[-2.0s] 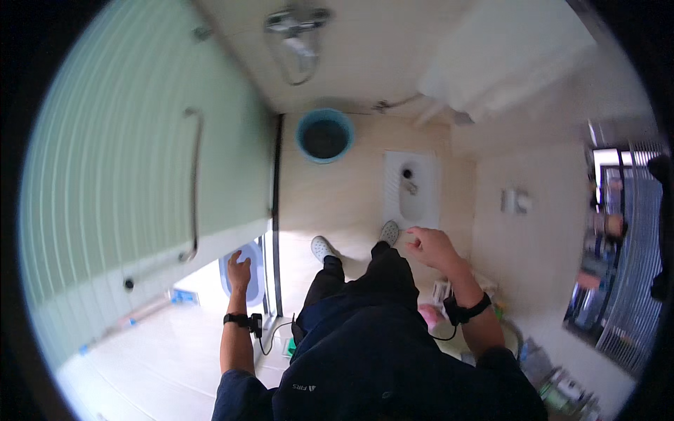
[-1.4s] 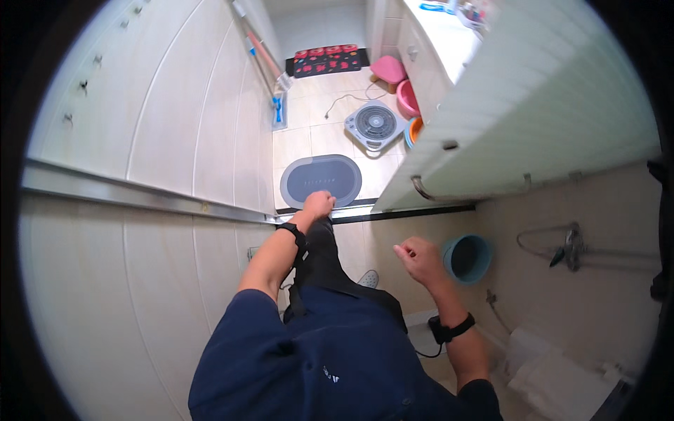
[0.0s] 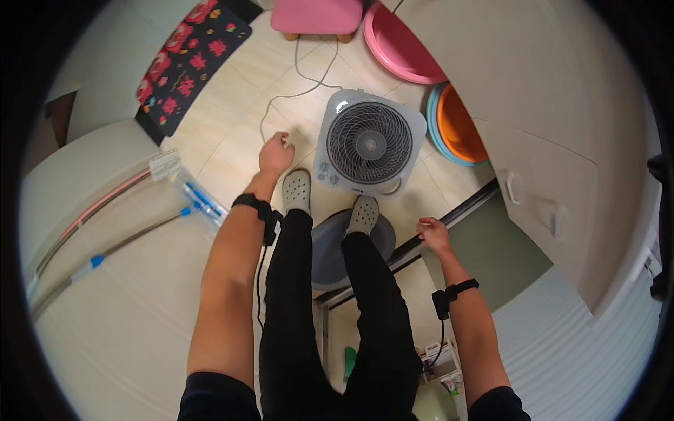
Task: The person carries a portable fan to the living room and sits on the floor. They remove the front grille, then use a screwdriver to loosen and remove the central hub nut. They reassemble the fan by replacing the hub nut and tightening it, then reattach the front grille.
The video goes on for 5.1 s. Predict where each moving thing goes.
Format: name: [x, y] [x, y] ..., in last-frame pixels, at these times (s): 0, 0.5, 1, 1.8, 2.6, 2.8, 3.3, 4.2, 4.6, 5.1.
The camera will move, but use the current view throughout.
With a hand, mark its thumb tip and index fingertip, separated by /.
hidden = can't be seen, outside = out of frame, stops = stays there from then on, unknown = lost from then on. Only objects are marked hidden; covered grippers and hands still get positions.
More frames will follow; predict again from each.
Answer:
round gray spiral fan grille: [370, 144] [370, 144] [369, 159] hidden hidden hidden hidden [102, 60] stops
left hand: [290, 148]/[284, 136] [322, 94]/[324, 85] [271, 123]/[268, 124] [129, 329]/[162, 305] unknown
right hand: [415, 224]/[419, 220] [396, 197]/[395, 197] [412, 211]/[417, 213] [147, 376]/[140, 333] unknown

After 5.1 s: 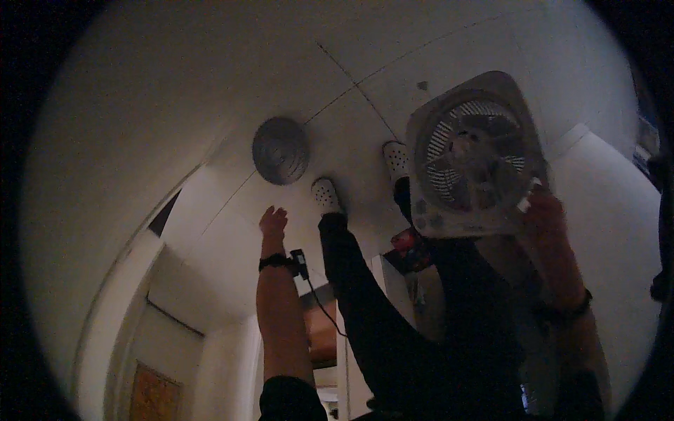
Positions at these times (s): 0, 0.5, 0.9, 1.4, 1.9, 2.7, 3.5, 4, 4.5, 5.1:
light gray box fan: [474, 156] [476, 156] [474, 158] [478, 155] [477, 152] [521, 110] [529, 116] [500, 26] outside hidden
round gray spiral fan grille: [280, 151] [280, 151] [256, 149] [287, 145] [341, 146] [380, 40] [490, 7] outside outside hidden
left hand: [271, 201]/[275, 201] [266, 161]/[266, 166] [243, 162]/[231, 167] [265, 152]/[249, 141] [320, 149]/[308, 148] [306, 30]/[311, 38] outside/[479, 2] outside outside unknown
right hand: [533, 209]/[521, 193] [540, 218]/[532, 204] [540, 215]/[535, 201] [541, 216]/[538, 201] [528, 211]/[526, 199] [520, 199]/[524, 192] [508, 205]/[511, 205] [545, 94]/[545, 86] outside unknown

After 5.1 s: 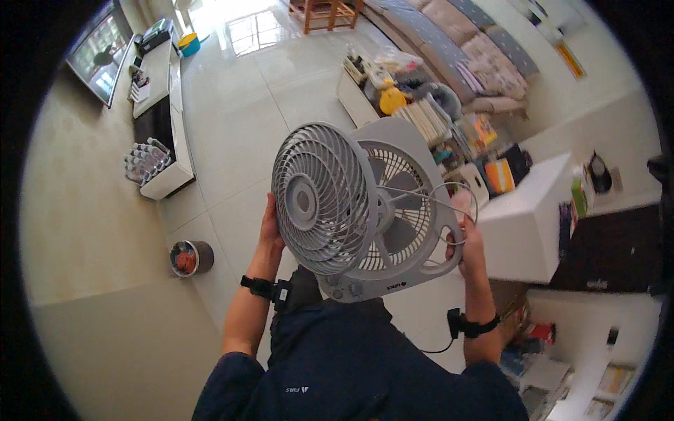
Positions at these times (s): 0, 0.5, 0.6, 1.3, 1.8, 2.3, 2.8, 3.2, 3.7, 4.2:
light gray box fan: [388, 210] [282, 17] [271, 0] outside outside outside outside outside outside outside
round gray spiral fan grille: [318, 200] [269, 67] [260, 50] outside outside outside outside outside outside outside
left hand: [268, 192]/[293, 181] [228, 63]/[245, 64] [219, 50]/[234, 51] outside outside outside outside outside outside outside
right hand: [465, 215]/[454, 226] [356, 50]/[352, 61] [334, 28]/[331, 38] outside outside outside outside outside outside outside

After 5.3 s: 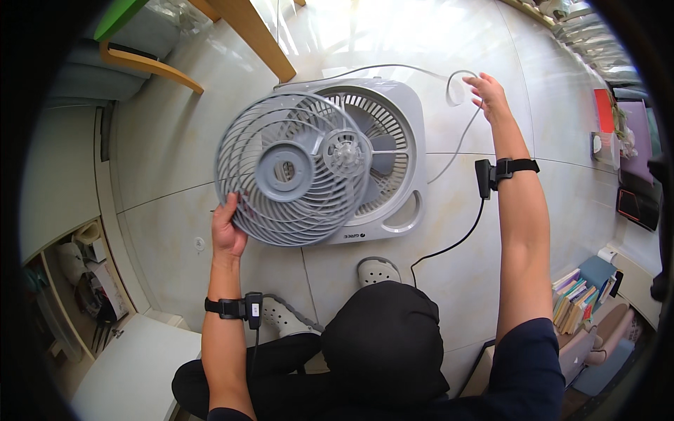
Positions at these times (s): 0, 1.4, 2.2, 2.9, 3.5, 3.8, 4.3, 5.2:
round gray spiral fan grille: [289, 171] [347, 164] [346, 170] [350, 175] [352, 179] stops
left hand: [231, 192]/[240, 186] [345, 192]/[340, 163] [347, 200]/[339, 167] [350, 227]/[346, 200] [341, 221]/[337, 188] [342, 227]/[339, 201] [343, 227]/[343, 206] [334, 211]/[306, 173]
right hand: [462, 76]/[473, 74] [370, 173]/[387, 140] [365, 178]/[383, 142] [387, 174]/[405, 145] [389, 192]/[405, 161] [387, 195]/[399, 166] [383, 194]/[402, 162] [377, 190]/[385, 163]

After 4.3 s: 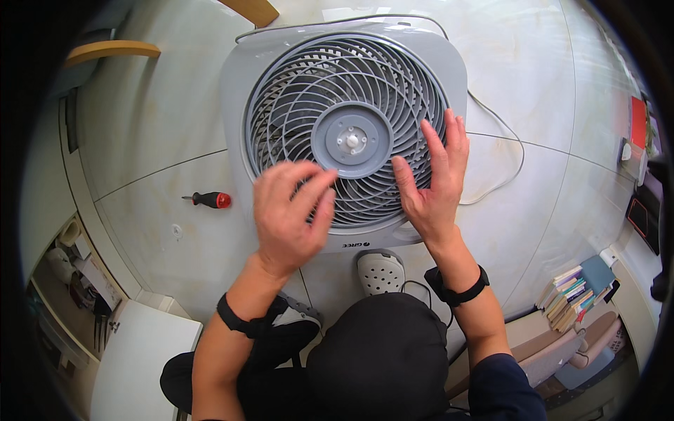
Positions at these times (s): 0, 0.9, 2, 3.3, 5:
round gray spiral fan grille: [351, 138] [351, 139] [352, 138] [354, 138] [303, 138]
left hand: [337, 201]/[338, 175] [325, 178]/[287, 129] [313, 188]/[278, 146] [245, 166]/[233, 141] [185, 169]/[205, 141]
right hand: [393, 158]/[423, 120] [384, 153]/[399, 118] [367, 158]/[397, 113] [392, 142]/[405, 106] [444, 128]/[450, 103]

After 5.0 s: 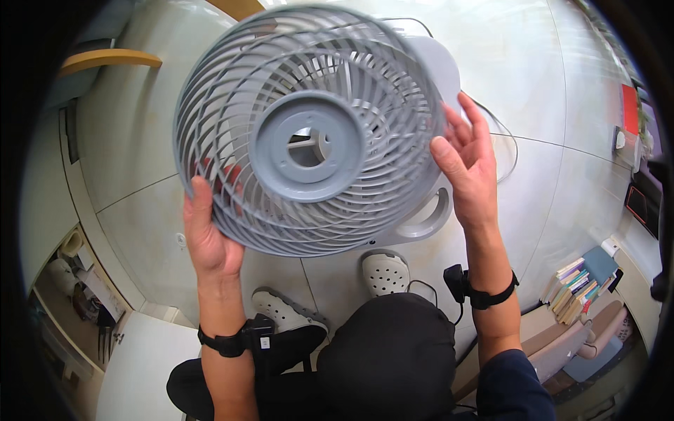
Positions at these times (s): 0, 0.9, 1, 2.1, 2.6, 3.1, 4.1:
round gray spiral fan grille: [307, 139] [622, 200] [594, 145] [506, 130] [476, 129] [442, 139] [496, 199]
left hand: [193, 172]/[211, 145] [287, 170]/[276, 148] [325, 186]/[310, 153] [356, 182]/[351, 182] [364, 161]/[348, 125] [319, 158]/[308, 129] [439, 298]/[497, 279]
right hand: [441, 124]/[444, 101] [609, 205]/[605, 189] [608, 204]/[600, 181] [555, 178]/[536, 187] [530, 172]/[515, 169] [509, 173]/[494, 157] [522, 138]/[489, 103]

